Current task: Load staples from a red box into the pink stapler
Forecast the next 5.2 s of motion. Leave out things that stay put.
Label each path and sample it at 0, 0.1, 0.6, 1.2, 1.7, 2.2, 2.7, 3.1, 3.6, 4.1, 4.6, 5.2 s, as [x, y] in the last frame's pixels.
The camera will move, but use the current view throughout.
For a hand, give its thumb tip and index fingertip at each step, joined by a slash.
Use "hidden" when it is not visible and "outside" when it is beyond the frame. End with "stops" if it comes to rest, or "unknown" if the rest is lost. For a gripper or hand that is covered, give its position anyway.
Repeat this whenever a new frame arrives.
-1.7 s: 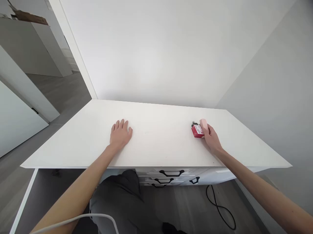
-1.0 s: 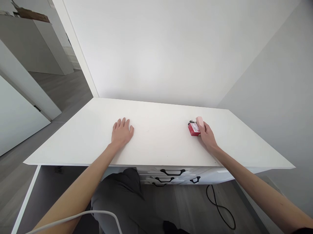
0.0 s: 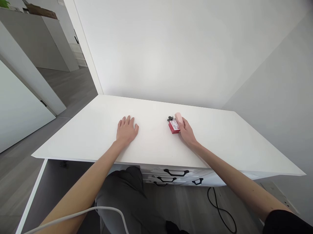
pink stapler: [179, 120] [175, 120] [167, 122] stops
bunch of black keys: [170, 118] [166, 118] [158, 116] [158, 116] [158, 116] [158, 116] [153, 115] [150, 113] [122, 111] [117, 112] [115, 111] [118, 112]
red and white staple box: [175, 125] [170, 125] [162, 126] stops
left hand: [136, 125]/[134, 119] [136, 125]/[133, 119] [136, 125]/[134, 119] [136, 125]/[134, 120] [151, 116]/[152, 112] [156, 117]/[159, 114] [153, 117]/[154, 115] [149, 114]/[151, 111] [123, 113]/[123, 109] [118, 113]/[117, 110] [116, 113]/[114, 110] [149, 126]/[148, 117]
right hand: [179, 121]/[179, 117] [175, 121]/[175, 117] [174, 116]/[171, 115] [173, 112]/[168, 114] stops

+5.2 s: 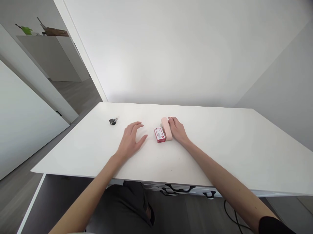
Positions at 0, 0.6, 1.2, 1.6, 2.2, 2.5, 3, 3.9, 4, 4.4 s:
red and white staple box: [159, 133] [159, 132] [148, 134] [147, 133] [134, 130] [129, 134] [117, 134] stops
red and white staple box: hidden hidden hidden [149, 138] [148, 136] [148, 136] [149, 136] [117, 144] stops
red and white staple box: hidden hidden hidden hidden [150, 140] [150, 140] [150, 140] [150, 140] [150, 139] [138, 132]
left hand: [146, 136]/[144, 126] [163, 141]/[158, 124] [153, 142]/[146, 125] [153, 142]/[145, 125] [140, 134]/[132, 125] [135, 138]/[129, 128] [153, 143]/[150, 128] [147, 146]/[149, 134] [151, 144]/[153, 134] [140, 136]/[141, 129]
right hand: [171, 118]/[167, 120] [171, 118]/[167, 120] [172, 118]/[168, 118] [167, 119]/[167, 118] [167, 121]/[167, 117] [167, 120]/[167, 117] [167, 120]/[166, 119] [168, 120]/[166, 120] [166, 120]/[165, 120] [160, 127]/[160, 121]

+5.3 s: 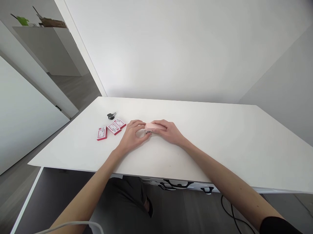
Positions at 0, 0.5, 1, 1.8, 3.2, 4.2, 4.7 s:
left hand: [150, 133]/[149, 129] [152, 132]/[150, 131] [152, 132]/[150, 131] [151, 132]/[150, 132] [155, 137]/[154, 134] [153, 136]/[155, 137] [152, 136]/[154, 137]
right hand: [153, 129]/[151, 123] [152, 129]/[150, 124] [153, 128]/[150, 124] [153, 128]/[151, 124] [158, 124]/[154, 120] [157, 127]/[154, 124] [158, 127]/[155, 124]

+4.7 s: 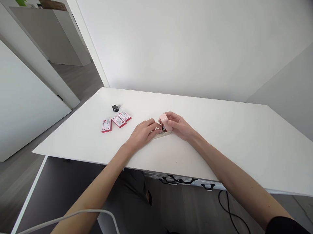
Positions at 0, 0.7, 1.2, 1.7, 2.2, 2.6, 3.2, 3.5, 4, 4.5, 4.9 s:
pink stapler: [164, 125] [166, 124] [167, 124] [167, 125] [168, 125] [170, 117] [168, 118] [166, 119] [170, 118] stops
red and white staple box: [125, 116] [125, 116] [125, 116] [125, 116] [125, 116] [125, 116] [125, 116] [125, 116] [125, 116] [125, 117] [140, 124]
silver strip of staples: hidden hidden hidden hidden [159, 126] [149, 124] [150, 126] [151, 126] [153, 127] [155, 124] [155, 123]
left hand: [159, 130]/[161, 131] [161, 129]/[163, 131] [161, 129]/[163, 131] [163, 130]/[163, 132] [158, 123]/[156, 125] [148, 122]/[145, 125] [149, 123]/[147, 126] [150, 124]/[148, 127] [148, 123]/[147, 123] [130, 118]/[123, 111] [144, 128]/[140, 116]
right hand: [167, 121]/[162, 118] [169, 120]/[163, 117] [171, 118]/[165, 118] [172, 119]/[165, 119] [171, 118]/[165, 117] [171, 110]/[169, 108] [165, 116]/[165, 113] [158, 126]/[159, 120] [156, 128]/[156, 130] [158, 126]/[158, 129] [158, 126]/[158, 128]

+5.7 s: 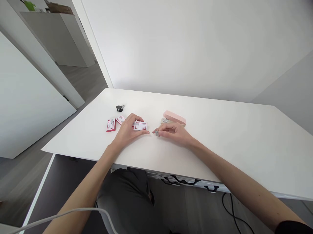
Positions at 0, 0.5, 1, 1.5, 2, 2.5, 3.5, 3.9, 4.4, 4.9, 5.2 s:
red and white staple box: [140, 125] [143, 126] [144, 128] [145, 129] [145, 127] [144, 127] [148, 140] stops
silver strip of staples: [157, 133] [158, 130] [161, 128] [163, 127] [163, 127] [158, 128] [154, 130] hidden hidden hidden hidden
left hand: [150, 131]/[142, 123] [150, 132]/[147, 122] [152, 135]/[146, 127] [153, 137]/[148, 126] [155, 137]/[151, 126] [146, 124]/[145, 134] [151, 140]/[147, 151] [151, 140]/[146, 151] [151, 142]/[149, 150] [151, 142]/[150, 151] [151, 141]/[152, 148]
right hand: [158, 134]/[158, 136] [160, 131]/[159, 134] [163, 127]/[160, 131] [166, 126]/[163, 131] [167, 126]/[164, 132] [160, 129]/[159, 131] [157, 131]/[156, 134] [160, 129]/[154, 128] [157, 127]/[152, 129] [154, 132]/[152, 135] [155, 131]/[151, 136]

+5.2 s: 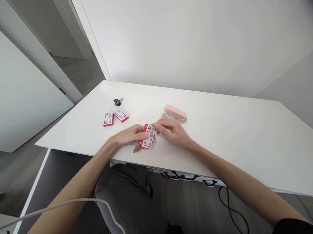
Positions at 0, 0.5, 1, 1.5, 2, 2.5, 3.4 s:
pink stapler: [175, 113] [175, 113] [175, 113] [172, 112] [170, 112] [145, 101] [124, 103]
red and white staple box: [148, 136] [144, 118] [145, 120] [140, 119] [133, 116] [129, 119] [129, 119]
left hand: [150, 136]/[151, 144] [149, 119]/[146, 124] [150, 123]/[144, 117] [143, 118]/[136, 118] [138, 118]/[134, 112] [148, 135]/[147, 135] [148, 135]/[146, 138]
right hand: [155, 126]/[150, 131] [157, 122]/[155, 118] [159, 125]/[156, 119] [172, 116]/[168, 113] [171, 115]/[172, 110] [145, 101]/[145, 96] [125, 106]/[123, 98]

